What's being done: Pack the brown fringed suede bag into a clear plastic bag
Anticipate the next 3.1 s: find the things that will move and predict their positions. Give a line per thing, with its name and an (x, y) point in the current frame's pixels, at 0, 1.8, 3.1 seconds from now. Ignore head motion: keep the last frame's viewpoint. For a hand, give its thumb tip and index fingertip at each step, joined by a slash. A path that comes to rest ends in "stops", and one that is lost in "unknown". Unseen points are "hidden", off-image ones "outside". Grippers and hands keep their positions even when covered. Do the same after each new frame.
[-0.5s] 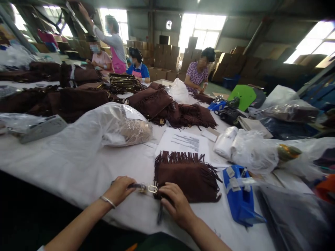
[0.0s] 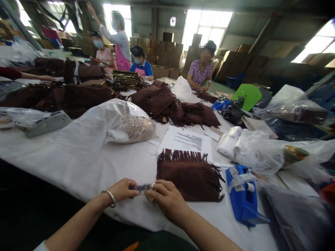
brown fringed suede bag: (187, 178) (191, 181) (181, 185)
left hand: (140, 193)/(136, 196) (170, 211)/(173, 211) (163, 170)/(162, 164)
right hand: (156, 199)/(150, 190) (176, 215)/(167, 193) (171, 201)/(160, 184)

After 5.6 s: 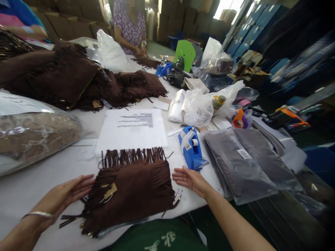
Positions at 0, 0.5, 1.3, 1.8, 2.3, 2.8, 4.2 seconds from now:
brown fringed suede bag: (133, 192) (127, 188) (127, 185) (121, 201) (127, 183) stops
clear plastic bag: (133, 129) (133, 129) (133, 129) (133, 129) (134, 132) (133, 136) (138, 137)
right hand: (183, 166)/(175, 171) (152, 152)/(146, 162) (137, 200)/(126, 185) (123, 201)/(115, 184) (138, 160)/(131, 157) (132, 147)/(133, 153) (167, 148)/(165, 144)

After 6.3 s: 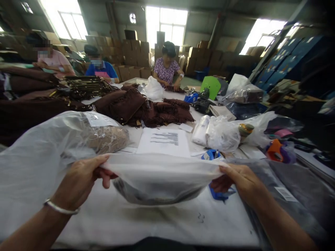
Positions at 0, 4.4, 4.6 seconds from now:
brown fringed suede bag: (162, 190) (196, 155) (179, 160)
clear plastic bag: (163, 180) (189, 154) (174, 166)
left hand: (108, 153)/(111, 169) (185, 143)/(181, 144) (187, 155)/(184, 150)
right hand: (221, 165)/(215, 183) (218, 130)/(219, 128) (206, 149)/(202, 144)

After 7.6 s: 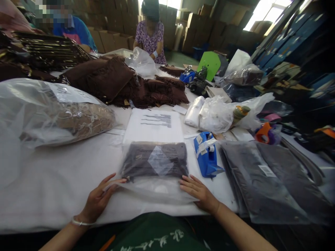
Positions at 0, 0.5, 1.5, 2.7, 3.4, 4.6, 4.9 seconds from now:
clear plastic bag: (155, 171) (151, 176) (151, 172) (149, 174) (149, 174) (145, 174) (145, 174)
left hand: (115, 188)/(121, 181) (116, 174)/(116, 172) (154, 174)/(149, 173) (149, 173)/(146, 174) (149, 173)/(146, 174) (150, 189)/(158, 186) (148, 187)/(154, 185)
right hand: (190, 201)/(181, 189) (185, 179)/(184, 187) (228, 173)/(223, 174) (162, 175)/(156, 157) (169, 166)/(174, 162) (162, 183)/(160, 170) (158, 186)/(154, 171)

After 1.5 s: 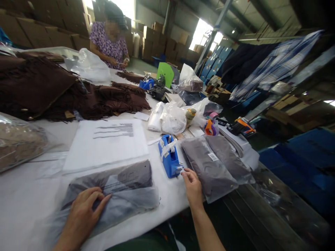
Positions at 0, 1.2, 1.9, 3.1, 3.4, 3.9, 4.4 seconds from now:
clear plastic bag: (107, 197) (104, 200) (104, 201) (92, 205) (92, 205) (92, 205) (105, 201)
left hand: (110, 199)/(103, 200) (102, 200)/(98, 203) (103, 200)/(99, 203) (96, 223)/(105, 215) (93, 223)/(100, 217) (44, 219)/(43, 201) (48, 222)/(40, 235)
right hand: (185, 171)/(182, 172) (122, 195)/(113, 176) (130, 182)/(136, 175) (114, 209)/(113, 192) (106, 215)/(105, 197) (80, 218)/(88, 220) (59, 220)/(55, 214)

